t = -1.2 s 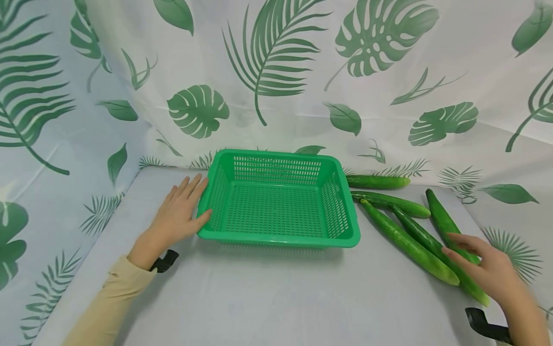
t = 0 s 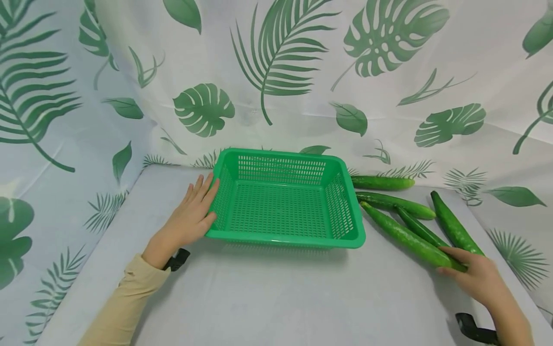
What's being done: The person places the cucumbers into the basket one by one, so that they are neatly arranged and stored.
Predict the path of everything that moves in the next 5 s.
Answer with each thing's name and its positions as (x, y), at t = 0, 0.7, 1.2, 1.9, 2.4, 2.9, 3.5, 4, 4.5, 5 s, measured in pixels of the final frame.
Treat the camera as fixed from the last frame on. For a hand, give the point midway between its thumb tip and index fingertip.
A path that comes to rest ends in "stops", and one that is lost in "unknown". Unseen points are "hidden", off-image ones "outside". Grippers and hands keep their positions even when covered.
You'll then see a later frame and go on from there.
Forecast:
slender light green cucumber: (410, 240) (422, 206) (396, 167) (310, 140) (288, 158) (278, 167) (278, 177) (278, 183) stops
right hand: (447, 256) (459, 220) (437, 183) (353, 145) (328, 160) (315, 168) (312, 175) (313, 180) (312, 184) (316, 176)

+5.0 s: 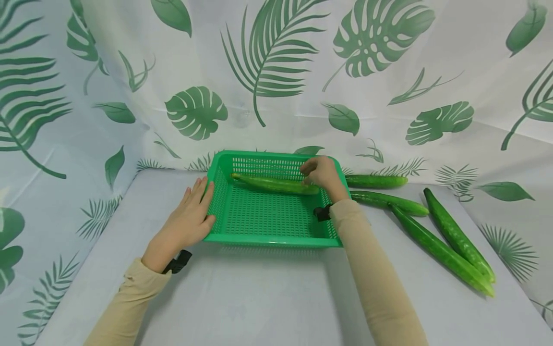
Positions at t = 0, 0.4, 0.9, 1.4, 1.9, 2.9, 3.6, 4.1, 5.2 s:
long dark green cucumber: (441, 251) (441, 251) (441, 251) (441, 251) (441, 251) (436, 249) (439, 243) (438, 215) (339, 150)
right hand: (310, 176) (313, 162) (344, 146) (439, 159) (485, 221) (464, 261) (471, 255) (472, 228) (379, 159)

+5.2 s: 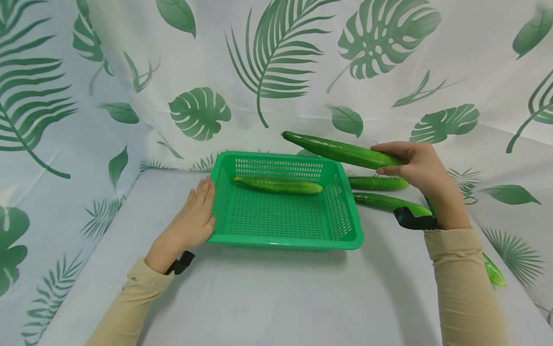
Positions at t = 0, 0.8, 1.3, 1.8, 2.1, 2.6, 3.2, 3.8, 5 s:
long dark green cucumber: (344, 153) (280, 169) (275, 186) (274, 195) (275, 195) (280, 197) stops
thick green cucumber: (490, 270) (490, 270) (490, 270) (490, 270) (490, 270) (490, 270) (490, 270) (490, 270) (459, 239)
right hand: (383, 161) (319, 169) (310, 184) (308, 191) (309, 192) (314, 178) (345, 156) (428, 161) (484, 245)

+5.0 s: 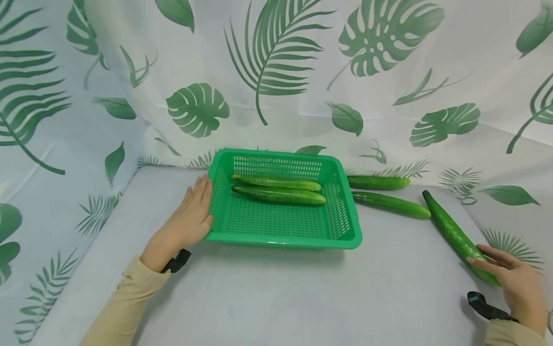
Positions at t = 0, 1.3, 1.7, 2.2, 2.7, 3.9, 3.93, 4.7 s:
thick green cucumber: (459, 239) (463, 233) (465, 219) (453, 199) (410, 184) (301, 165) (298, 165) (273, 198)
right hand: (482, 245) (487, 245) (492, 234) (479, 214) (441, 200) (335, 166) (332, 167) (303, 192)

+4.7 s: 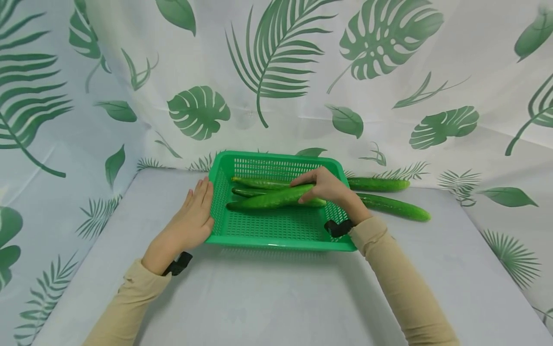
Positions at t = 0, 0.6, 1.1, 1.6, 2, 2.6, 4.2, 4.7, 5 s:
thick green cucumber: (274, 200) (278, 223) stops
glossy dark-tipped cucumber: (388, 206) (388, 206) (388, 206) (388, 206) (388, 206) (388, 206) (391, 207) (403, 204) (413, 199)
right hand: (304, 194) (307, 197) (314, 188) (353, 160) (409, 158) (428, 192) (419, 214) (437, 212) (449, 206)

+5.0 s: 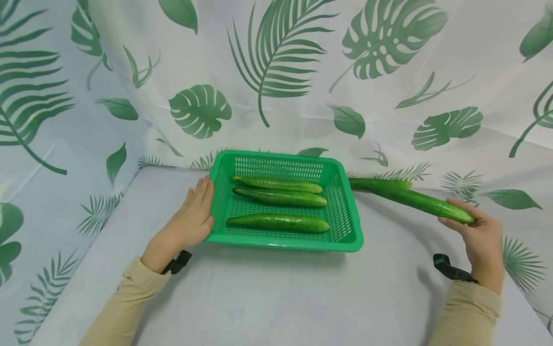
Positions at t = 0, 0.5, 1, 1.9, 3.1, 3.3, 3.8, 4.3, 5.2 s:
glossy dark-tipped cucumber: (415, 200) (416, 175) (376, 161) (292, 185) (277, 209) stops
right hand: (451, 207) (456, 190) (419, 176) (335, 188) (323, 201) (324, 199) (370, 167) (412, 147) (405, 187)

